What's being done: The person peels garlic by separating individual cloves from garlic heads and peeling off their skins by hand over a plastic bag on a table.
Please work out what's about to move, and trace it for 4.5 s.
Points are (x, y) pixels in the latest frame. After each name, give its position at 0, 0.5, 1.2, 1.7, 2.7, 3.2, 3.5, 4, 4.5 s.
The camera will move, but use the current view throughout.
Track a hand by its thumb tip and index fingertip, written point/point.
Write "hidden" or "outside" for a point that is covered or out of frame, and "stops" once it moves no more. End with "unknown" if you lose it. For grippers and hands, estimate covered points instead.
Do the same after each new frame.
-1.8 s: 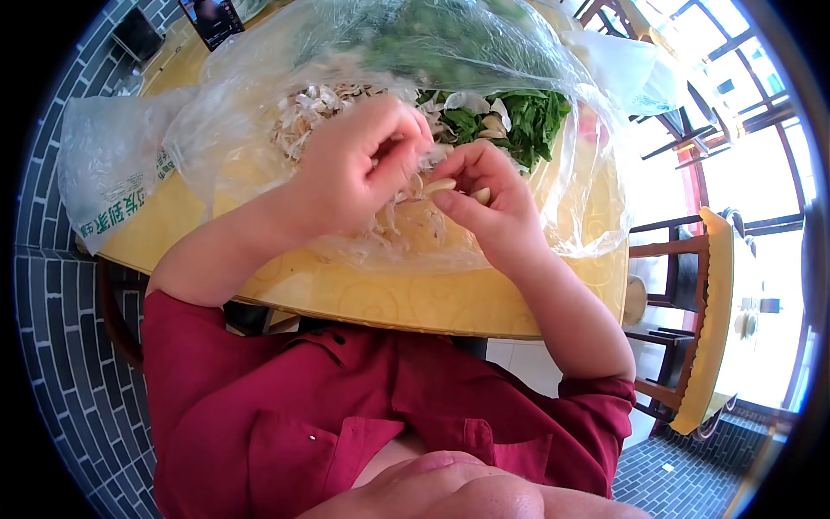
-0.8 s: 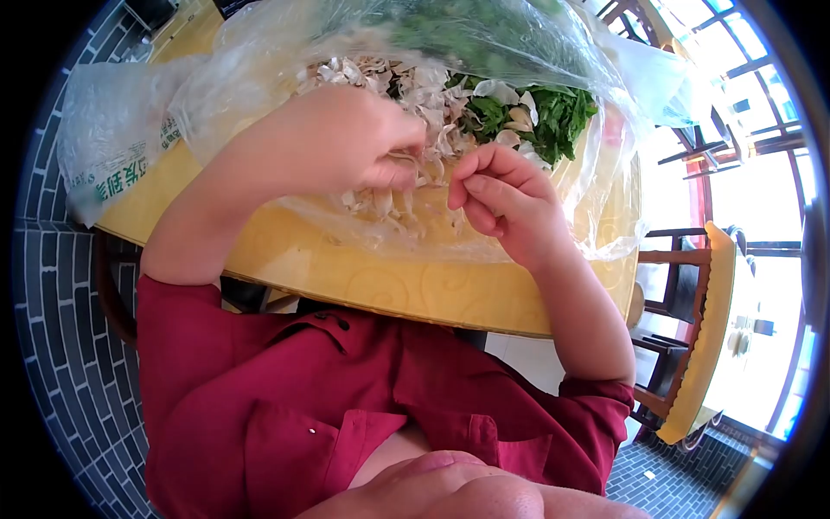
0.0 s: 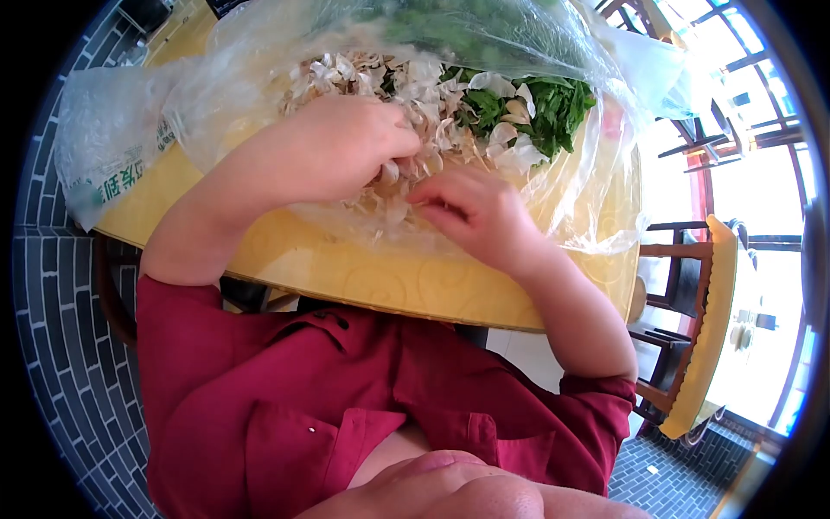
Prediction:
handful of peeled garlic cloves: hidden hidden (498, 194) hidden hidden hidden (504, 183) (508, 185) (511, 180)
left hand: (373, 163)/(391, 159) (370, 172)/(387, 154) (444, 171)/(443, 164) (433, 169)/(438, 167) (443, 157)/(438, 162) (451, 168)/(440, 169) (457, 161)/(444, 163) (451, 153)/(454, 152) (451, 159)/(452, 154)
right hand: (422, 207)/(414, 187) (418, 213)/(420, 194) (489, 148)/(469, 151) (474, 156)/(457, 154) (456, 167)/(449, 142) (459, 174)/(462, 145) (457, 173)/(466, 143) (460, 180)/(467, 145) (458, 172)/(472, 139)

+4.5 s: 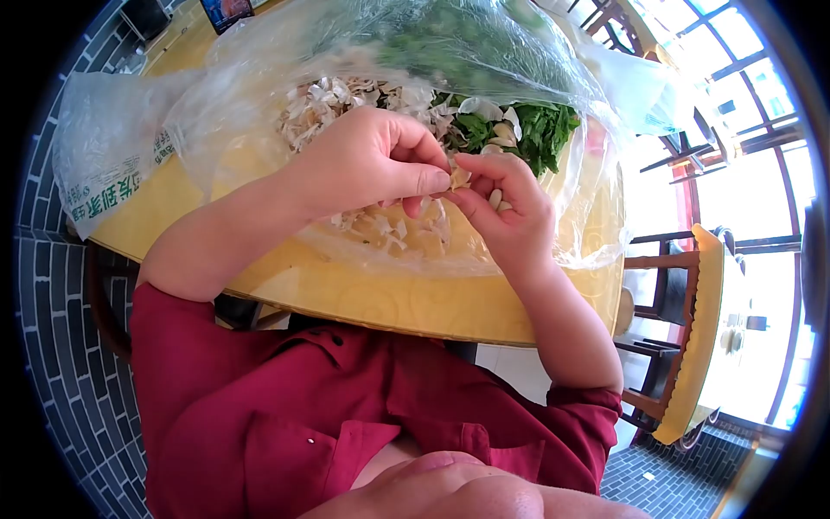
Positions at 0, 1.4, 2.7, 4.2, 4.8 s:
garlic clove with papery skin: (459, 178) (469, 163) (462, 176) (450, 178) (447, 177)
left hand: (441, 182)/(443, 177) (422, 168)/(429, 165) (451, 181)/(443, 167) (429, 170)/(440, 165) (422, 168)/(440, 165)
right hand: (448, 193)/(461, 162) (471, 176)/(466, 152) (453, 189)/(458, 171) (441, 193)/(455, 177) (441, 191)/(456, 182)

